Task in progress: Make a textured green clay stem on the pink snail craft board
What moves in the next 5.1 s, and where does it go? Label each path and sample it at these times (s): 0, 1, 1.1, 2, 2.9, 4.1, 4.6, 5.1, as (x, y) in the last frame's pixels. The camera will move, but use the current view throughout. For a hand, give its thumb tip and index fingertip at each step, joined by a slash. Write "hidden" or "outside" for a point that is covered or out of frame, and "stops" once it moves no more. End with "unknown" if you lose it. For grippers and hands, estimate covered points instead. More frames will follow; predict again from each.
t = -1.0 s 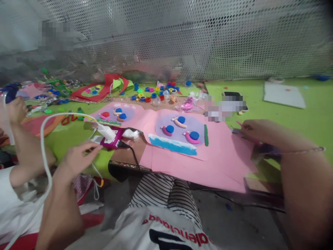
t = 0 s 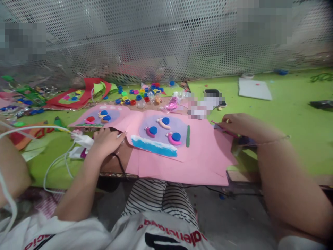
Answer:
bag of green clay: hidden (121, 153) (123, 152) (123, 153) (125, 153) (157, 121) (134, 103) (144, 104)
bag of white clay: (122, 144) (132, 159) (133, 158) (132, 157) hidden (132, 156) (129, 158) (175, 97)
left hand: (125, 132)/(118, 136) (122, 154)/(116, 159) (123, 152)/(118, 158) (124, 153)/(121, 156) (124, 154)/(123, 152) (157, 127)/(156, 122) (137, 107)/(134, 105) (152, 105)/(149, 106)

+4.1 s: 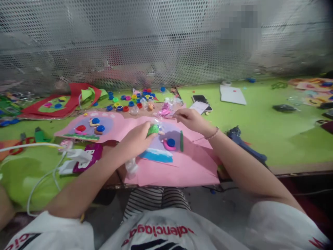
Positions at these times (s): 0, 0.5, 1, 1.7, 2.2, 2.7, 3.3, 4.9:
bag of green clay: (154, 129) (129, 112) (140, 113) (157, 135) (161, 143) (162, 142) (163, 138) (139, 123)
bag of white clay: (132, 167) (127, 167) (168, 104) (178, 88) stops
left hand: (155, 135)/(152, 131) (133, 115)/(129, 113) (148, 114)/(145, 115) (165, 138)/(159, 136) (168, 144)/(165, 146) (169, 136)/(162, 142) (167, 131)/(163, 138) (147, 123)/(138, 116)
right hand: (177, 115)/(178, 121) (129, 173)/(126, 170) (172, 110)/(167, 107) (170, 136)/(164, 137) (168, 142)/(163, 140) (167, 139)/(166, 141) (167, 135)/(167, 136) (195, 111)/(195, 110)

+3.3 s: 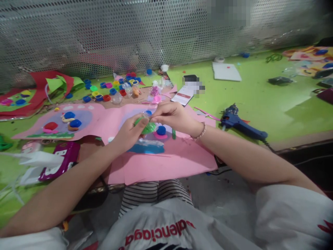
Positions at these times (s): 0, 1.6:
bag of green clay: (146, 125) (118, 111)
left hand: (150, 115)/(148, 126) (127, 109)/(116, 103)
right hand: (150, 121)/(152, 122) (184, 90)/(184, 88)

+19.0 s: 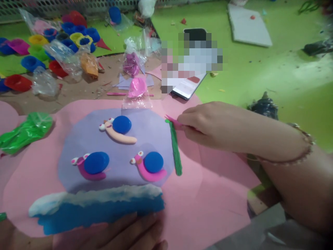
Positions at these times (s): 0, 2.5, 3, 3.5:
pink sculpting tool: (176, 122) (186, 99) (188, 97) (187, 80)
right hand: (182, 128)/(197, 136) (174, 111)/(165, 105) (175, 110)/(168, 106) (182, 98)/(177, 104)

